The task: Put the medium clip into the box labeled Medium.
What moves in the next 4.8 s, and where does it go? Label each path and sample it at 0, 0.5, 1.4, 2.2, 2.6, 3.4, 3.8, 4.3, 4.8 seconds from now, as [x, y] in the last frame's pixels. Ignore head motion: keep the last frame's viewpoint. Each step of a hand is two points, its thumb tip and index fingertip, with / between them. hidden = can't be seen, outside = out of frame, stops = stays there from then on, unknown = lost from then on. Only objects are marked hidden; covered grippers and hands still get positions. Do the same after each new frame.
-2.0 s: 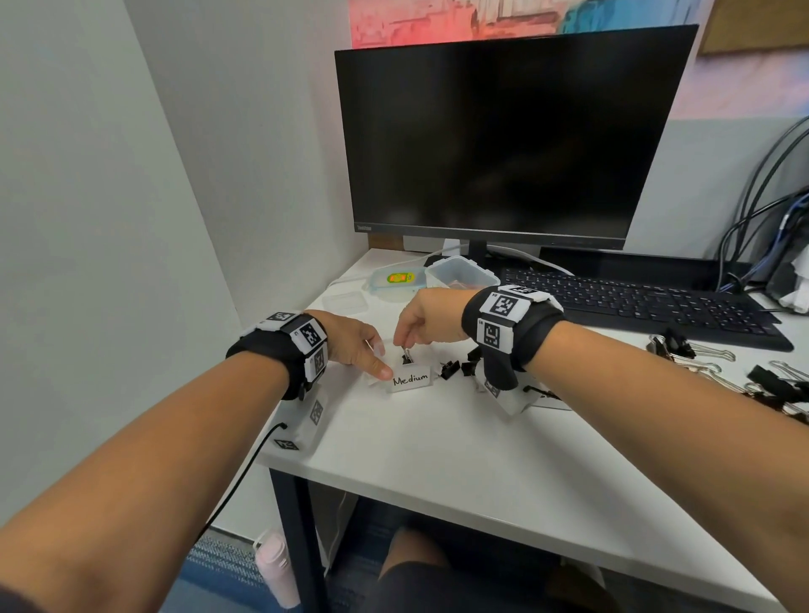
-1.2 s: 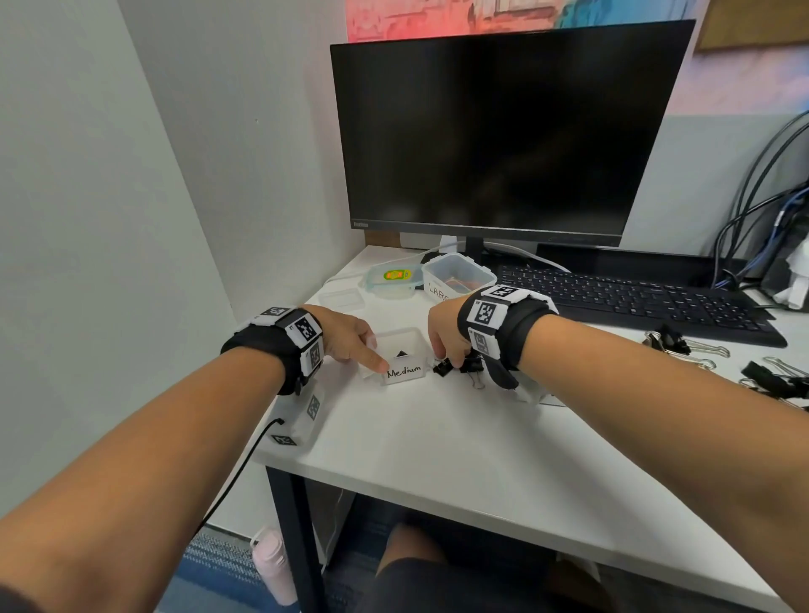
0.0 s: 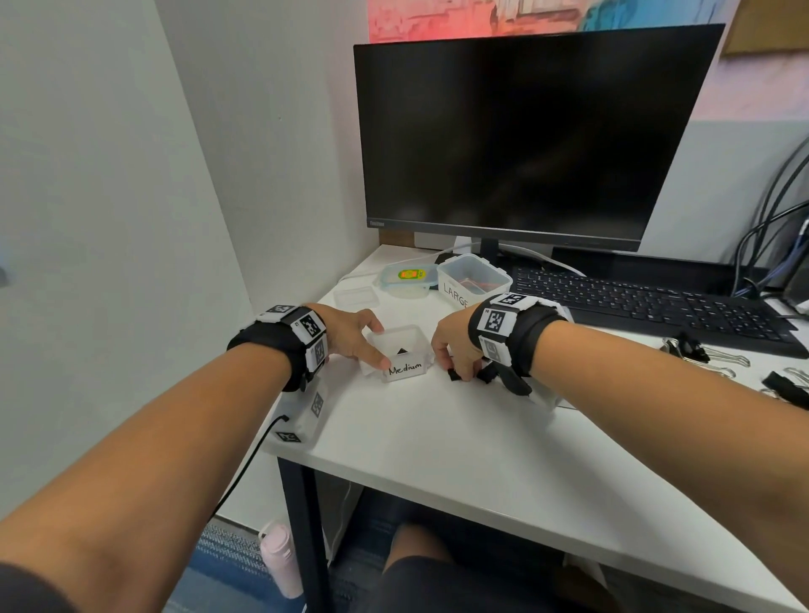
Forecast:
clear box labeled "Medium": [402, 355] [403, 357] [416, 355] [426, 357] [428, 360] [433, 356] [429, 352] stops
black binder clip: [454, 374] [417, 320] hidden hidden hidden hidden hidden hidden hidden
black binder clip: [487, 374] [487, 374] [487, 374] [491, 354] [437, 336] [425, 345] stops
black binder clip: [490, 352] [490, 352] [490, 352] [490, 352] [490, 352] [490, 352] [474, 353] [473, 348] [431, 319]
left hand: [384, 370]/[376, 337] [396, 374]/[378, 341] [408, 374]/[387, 341] [409, 370]/[396, 339] [414, 371]/[400, 341] [412, 369]/[407, 342] [413, 366]/[403, 336] stops
right hand: [467, 372]/[449, 367] [425, 322]/[414, 314] [490, 355]/[482, 348] [469, 346]/[479, 340] [431, 337]/[424, 329] [483, 330]/[480, 321] [477, 366]/[478, 354] [480, 345]/[472, 346] [433, 310]/[421, 309]

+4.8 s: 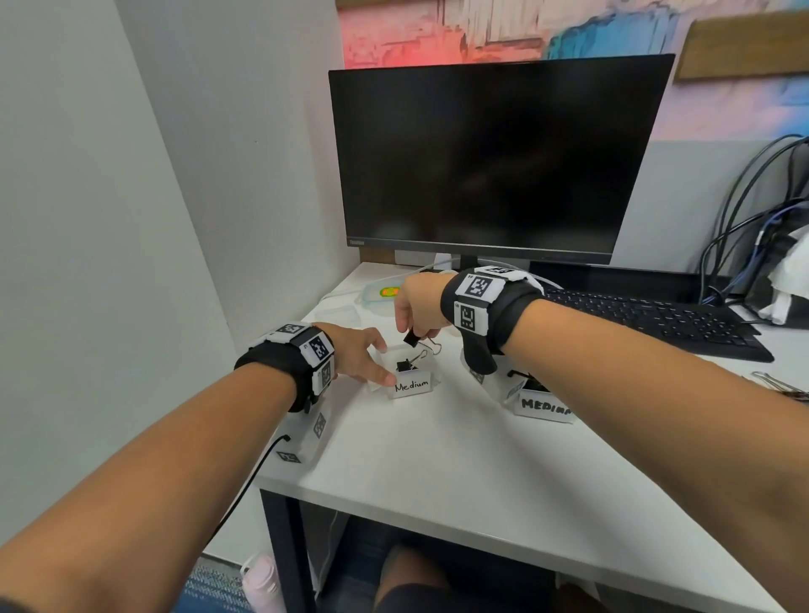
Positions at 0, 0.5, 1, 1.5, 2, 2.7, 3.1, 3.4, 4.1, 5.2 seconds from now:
clear box labeled "Medium": [408, 374] [418, 384] [424, 384] [424, 384] [423, 384] [424, 383] [436, 380] [462, 389] [471, 403] [485, 395]
clip-filled box labeled "MEDIUM" in capitals: [545, 399] [545, 399] [545, 399] [545, 399] [545, 399] [545, 399] [545, 399] [545, 399] [560, 397] [494, 365]
black binder clip: [413, 339] [414, 362] [414, 373] [414, 373] [411, 370] [419, 372] [447, 381] [447, 381] hidden hidden
left hand: [400, 387]/[382, 357] [398, 393]/[392, 363] [412, 399]/[392, 378] [414, 400]/[394, 377] [412, 398]/[392, 376] [415, 396]/[394, 374] [426, 390]/[409, 354] [463, 407]/[437, 358] [472, 413]/[463, 370] [496, 412]/[477, 359]
right hand: [415, 329]/[403, 328] [416, 345]/[405, 350] [434, 360]/[428, 361] [436, 351]/[417, 359] [435, 367]/[430, 372] [439, 346]/[410, 363] [477, 340]/[455, 344] [528, 354]/[514, 350] [556, 386]/[566, 369] [527, 353]/[501, 335]

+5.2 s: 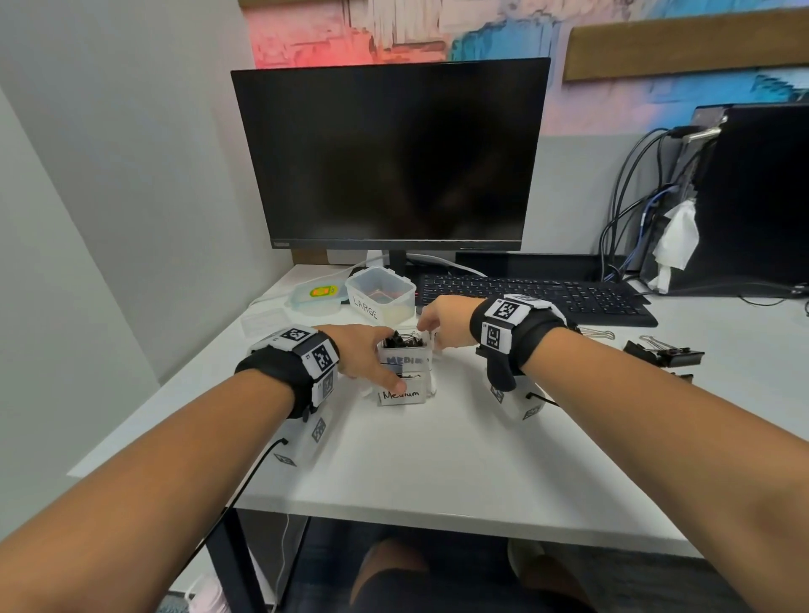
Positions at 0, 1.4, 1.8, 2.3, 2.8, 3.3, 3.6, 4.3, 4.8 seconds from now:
clear box labeled "Medium": [404, 380] [420, 367] [422, 370] [421, 374] [425, 375] [445, 374] [454, 370] [470, 370] [469, 373]
clip-filled box labeled "MEDIUM" in capitals: [406, 350] [415, 334] [415, 334] [415, 334] [415, 334] [415, 334] [415, 334] hidden hidden
black binder clip: hidden [482, 362] [472, 349] [415, 356] [420, 360] [461, 363] stops
black binder clip: hidden [518, 376] [518, 376] [518, 376] [518, 376] [518, 376] [518, 376] [525, 381] [486, 326]
left hand: [411, 395]/[398, 347] [407, 382]/[391, 344] [410, 374]/[397, 343] [411, 376]/[399, 347] [411, 376]/[404, 346] [436, 379]/[418, 346] [449, 389]/[430, 349] [469, 394]/[446, 352] [461, 390]/[442, 356]
right hand: [443, 337]/[421, 324] [486, 367]/[481, 351] [483, 353]/[468, 351] [425, 359]/[409, 353] [434, 360]/[416, 360] [481, 342]/[467, 345] [539, 359]/[517, 359] [532, 384]/[523, 374] [489, 330]/[483, 324]

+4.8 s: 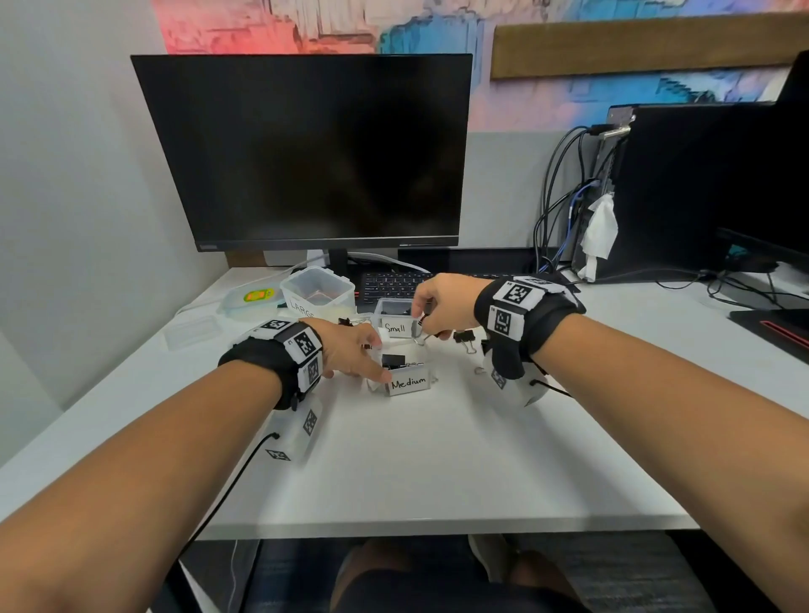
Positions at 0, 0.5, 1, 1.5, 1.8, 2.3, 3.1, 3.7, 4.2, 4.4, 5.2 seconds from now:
clear box labeled "Medium": [406, 372] [406, 373] [407, 372] [406, 373] [414, 366] [424, 356] stops
black binder clip: [421, 324] [416, 347] [409, 356] [409, 360] [418, 358] hidden hidden hidden hidden hidden hidden
black binder clip: [501, 373] [501, 373] [501, 373] [501, 373] [501, 373] [501, 372] [438, 334] [427, 350] [431, 348] [431, 348] hidden
left hand: [396, 390]/[380, 356] [399, 385]/[381, 354] [400, 386]/[380, 353] [401, 385]/[380, 353] [403, 375]/[389, 341] [419, 372]/[393, 335] [419, 365]/[401, 332] [421, 364]/[404, 331] [421, 366]/[402, 328] [423, 363]/[403, 332] [356, 339]/[344, 309]
right hand: [423, 327]/[418, 321] [408, 335]/[410, 337] [412, 338]/[407, 340] [415, 353]/[413, 351] [456, 327]/[454, 333] [499, 369]/[499, 353] [441, 339]/[430, 326] [438, 344]/[430, 342] [457, 319]/[443, 323] [481, 323]/[477, 325] [473, 343]/[474, 347]

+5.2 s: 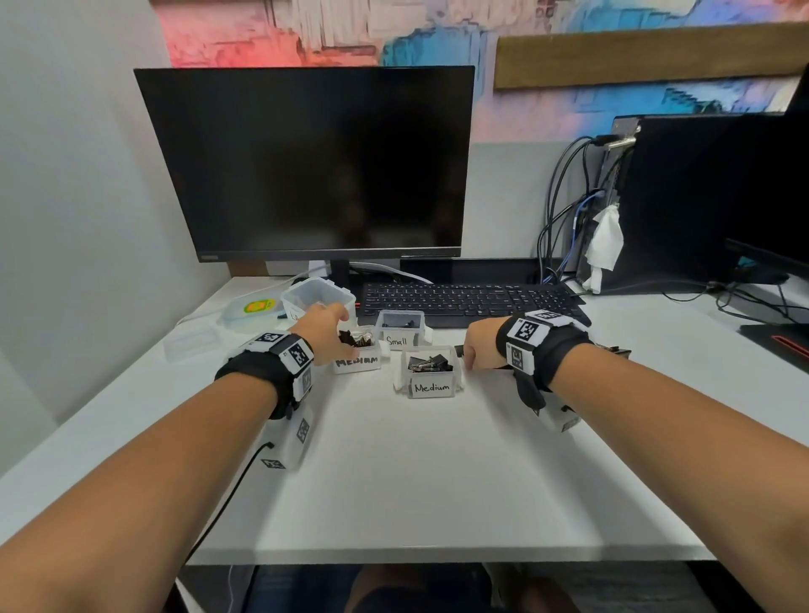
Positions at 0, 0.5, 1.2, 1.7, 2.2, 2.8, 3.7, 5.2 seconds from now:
black binder clip: [460, 350] [468, 357] [471, 374] [466, 346] [425, 357] [425, 365] [434, 365] hidden
left hand: [356, 353]/[344, 322] [364, 351]/[353, 341] [374, 355]/[370, 333] [420, 385]/[413, 342] [419, 392]/[409, 353] [419, 385]/[413, 350] [422, 385]/[415, 348] [434, 364]/[433, 368]
right hand: [475, 358]/[476, 362] [472, 365]/[460, 354] [477, 384]/[469, 372] [472, 349]/[462, 346] [436, 362]/[412, 355] [438, 367]/[423, 354] [450, 355]/[433, 359] [604, 386]/[596, 377]

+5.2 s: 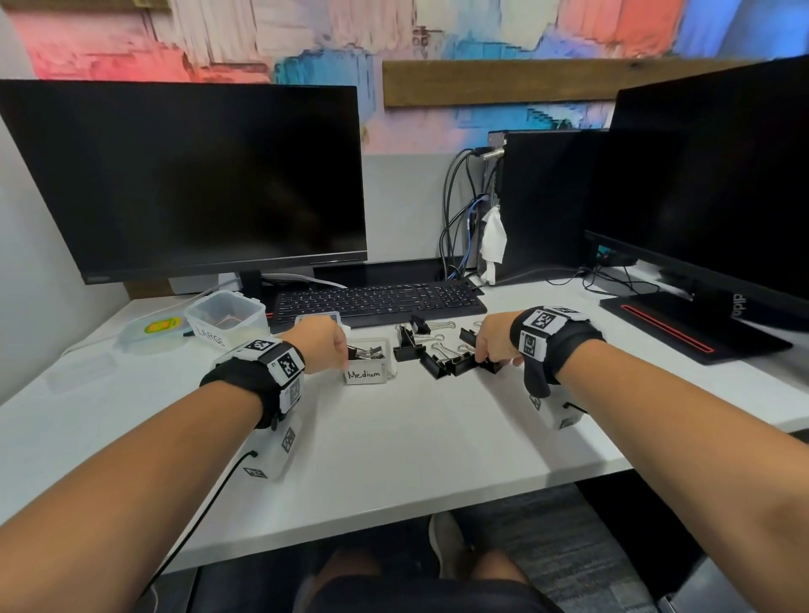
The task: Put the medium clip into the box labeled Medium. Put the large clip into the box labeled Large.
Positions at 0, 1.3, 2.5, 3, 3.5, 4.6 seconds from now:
left hand: [342, 358]/[342, 363] [244, 356]/[252, 365] [263, 366]/[256, 372] [182, 410]/[175, 375] [57, 487]/[52, 446] [77, 381]/[65, 358]
right hand: [488, 358]/[484, 353] [352, 360]/[359, 358] [335, 347]/[336, 342] [249, 348]/[253, 348] [153, 367]/[158, 362] [149, 365]/[156, 367]

